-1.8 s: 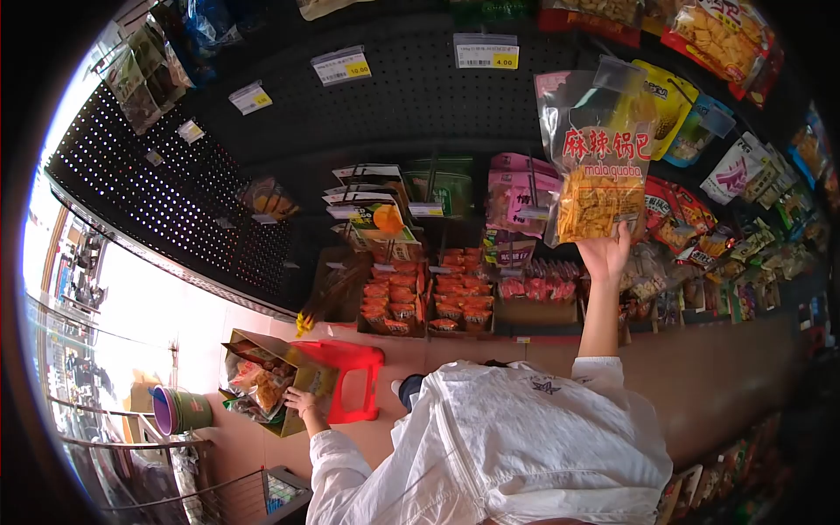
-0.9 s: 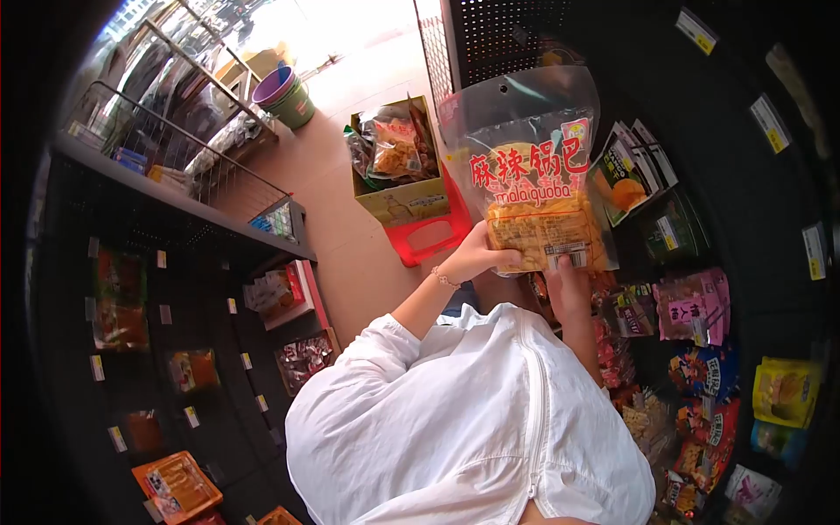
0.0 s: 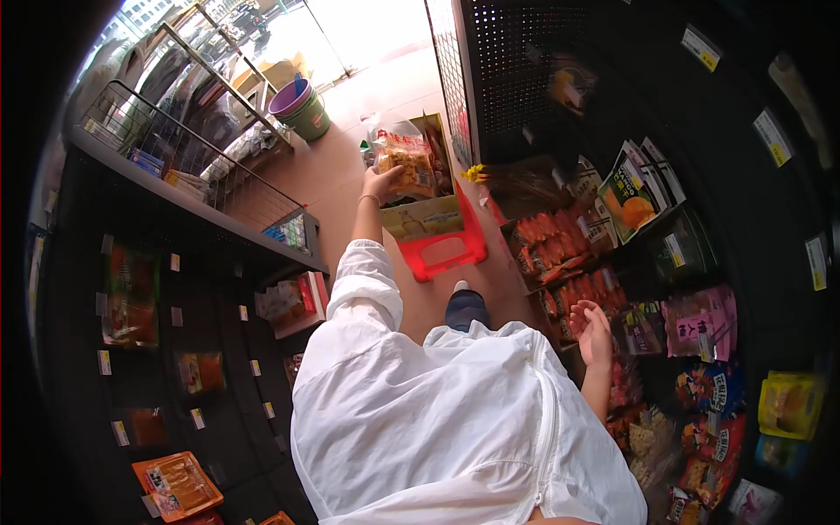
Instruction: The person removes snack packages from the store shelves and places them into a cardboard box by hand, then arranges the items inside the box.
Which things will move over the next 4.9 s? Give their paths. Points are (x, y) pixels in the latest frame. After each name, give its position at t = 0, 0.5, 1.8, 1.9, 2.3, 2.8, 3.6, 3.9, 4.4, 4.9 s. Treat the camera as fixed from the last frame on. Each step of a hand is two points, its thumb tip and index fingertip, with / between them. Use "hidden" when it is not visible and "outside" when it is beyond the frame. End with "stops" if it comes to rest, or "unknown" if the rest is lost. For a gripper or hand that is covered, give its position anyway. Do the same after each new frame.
left hand: (400, 166)/(390, 165) (395, 171)/(387, 162) (397, 149)/(387, 152) (396, 150)/(384, 153) (416, 206)/(411, 194) (436, 203)/(427, 203) (436, 206)/(430, 205) (435, 218)/(426, 197) (434, 296)/(431, 297) (379, 291)/(377, 293)
right hand: (589, 311)/(585, 303) (584, 312)/(579, 305) (569, 288)/(564, 283) (566, 283)/(561, 277) (560, 281)/(554, 276) (578, 294)/(572, 290) (610, 321)/(605, 316) (613, 318)/(609, 313) (590, 315)/(584, 310) (537, 283)/(530, 279)

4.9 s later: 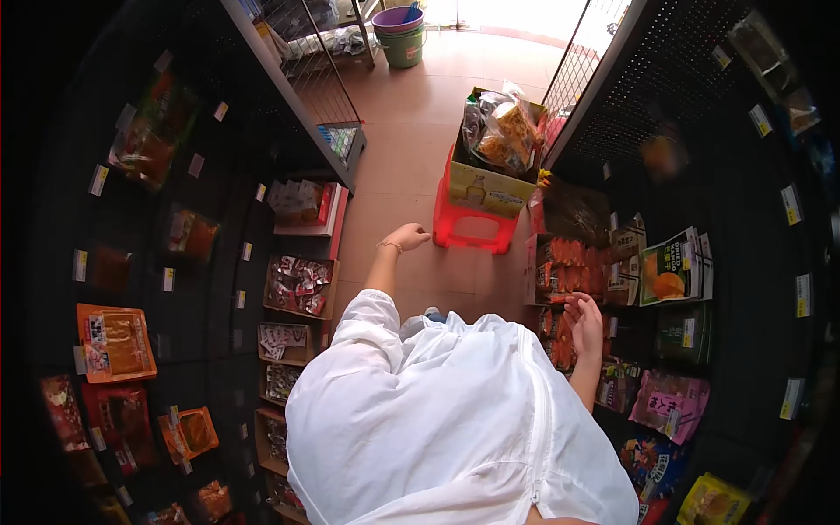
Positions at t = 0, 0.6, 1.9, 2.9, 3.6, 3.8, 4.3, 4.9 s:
yellow-green cardboard box of snacks: (497, 152) (497, 152) (490, 167) (479, 232) (479, 251) (482, 255) (489, 266) (489, 266)
left hand: (428, 235)/(422, 235) (352, 260)/(352, 259) (319, 280)/(320, 282) (421, 295)/(427, 286) (454, 313)/(448, 278) (453, 318)/(453, 281) (456, 315)/(469, 273) (455, 312)/(472, 281)
right hand: (584, 300)/(579, 294) (511, 203)/(513, 193) (489, 202)/(495, 191) (473, 292)/(482, 287) (537, 441)/(537, 439) (528, 472)/(527, 471) (523, 480)/(522, 478) (527, 479)/(526, 477)

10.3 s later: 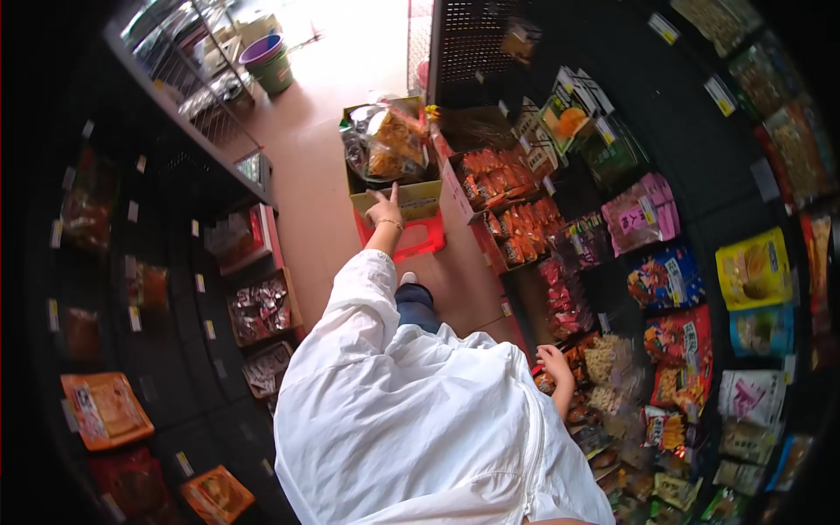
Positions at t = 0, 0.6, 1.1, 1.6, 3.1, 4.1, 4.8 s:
yellow durian snack pouch: (753, 272) (753, 272) (753, 272) (753, 272) (753, 272) (753, 278) (746, 308)
left hand: (394, 213)/(393, 181) (386, 211)/(392, 182) (387, 213)/(393, 182) (390, 207)/(392, 184) (392, 202)/(391, 180) (396, 211)/(391, 182) (410, 220)/(392, 188)
right hand: (538, 349)/(537, 348) (538, 342)/(536, 341) (536, 348)/(533, 348) (535, 346)/(532, 349) (723, 331)/(725, 321) (733, 296)/(729, 284) (719, 337)/(725, 324)

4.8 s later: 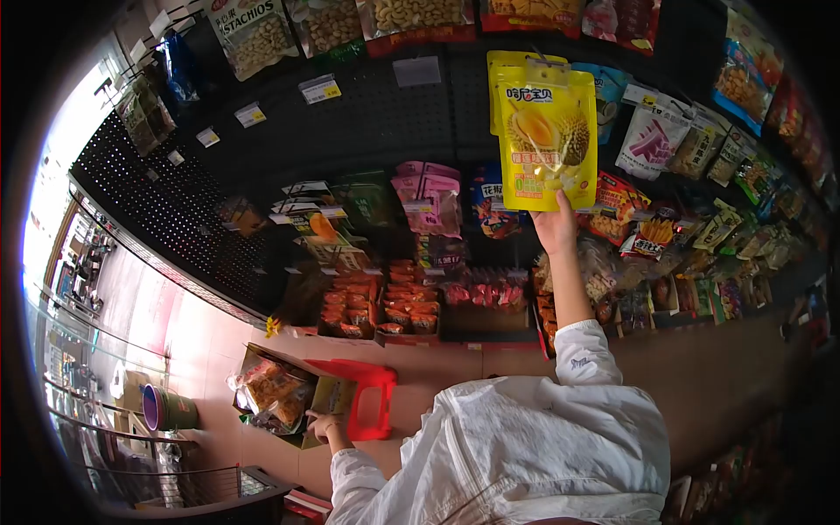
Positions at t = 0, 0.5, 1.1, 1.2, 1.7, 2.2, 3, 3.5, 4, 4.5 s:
yellow durian snack pouch: (547, 139) (468, 203) (323, 344) (313, 358) (305, 369) (284, 389) (287, 411) stops
left hand: (342, 414)/(310, 414) (326, 423)/(301, 409) (342, 408)/(345, 408) (340, 409)/(349, 397) (318, 418)/(323, 415) (319, 424)/(306, 422) (303, 441)/(287, 438) (305, 439)/(286, 431) (329, 417)/(306, 411) (330, 425)/(313, 420)
right hand: (561, 192)/(553, 175) (507, 240)/(495, 227) (361, 347)/(351, 343) (350, 355)/(342, 351) (339, 366)/(330, 351) (301, 373)/(289, 363) (281, 386)/(268, 391) (275, 389)/(264, 391) (281, 402)/(270, 404) (283, 408)/(274, 416)

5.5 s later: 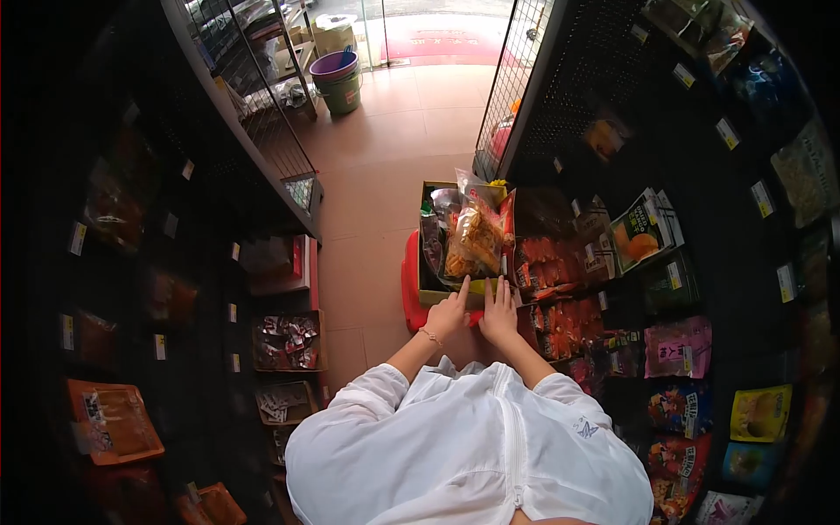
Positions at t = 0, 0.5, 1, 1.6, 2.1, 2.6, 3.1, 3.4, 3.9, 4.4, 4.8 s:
yellow durian snack pouch: (760, 415) (760, 415) (760, 415) (760, 415) (762, 415) (757, 434) (741, 456) (686, 405) (548, 288) (492, 281) (512, 281)
yellow-green cardboard box of snacks: (466, 245) (476, 250) (484, 268) (489, 277) (489, 267) (489, 269) (482, 262) (474, 259) (459, 253) (451, 250) (458, 249)
left hand: (466, 319)/(464, 278) (459, 321)/(462, 282) (486, 331)/(488, 290) (492, 335)/(482, 292) (486, 330)/(480, 290) (483, 328)/(480, 288) (479, 328)/(478, 290) (478, 326)/(483, 295) (475, 316)/(483, 294) (447, 297)/(441, 278) (445, 282)/(445, 273)
right hand: (486, 311)/(491, 281) (497, 319)/(497, 302) (638, 444)/(640, 436) (701, 468)/(710, 458) (735, 437)/(737, 424) (734, 452)/(739, 441) (708, 484)/(716, 468) (671, 444)/(673, 429) (577, 320)/(586, 299) (531, 289)/(522, 273) (548, 296)/(546, 279)

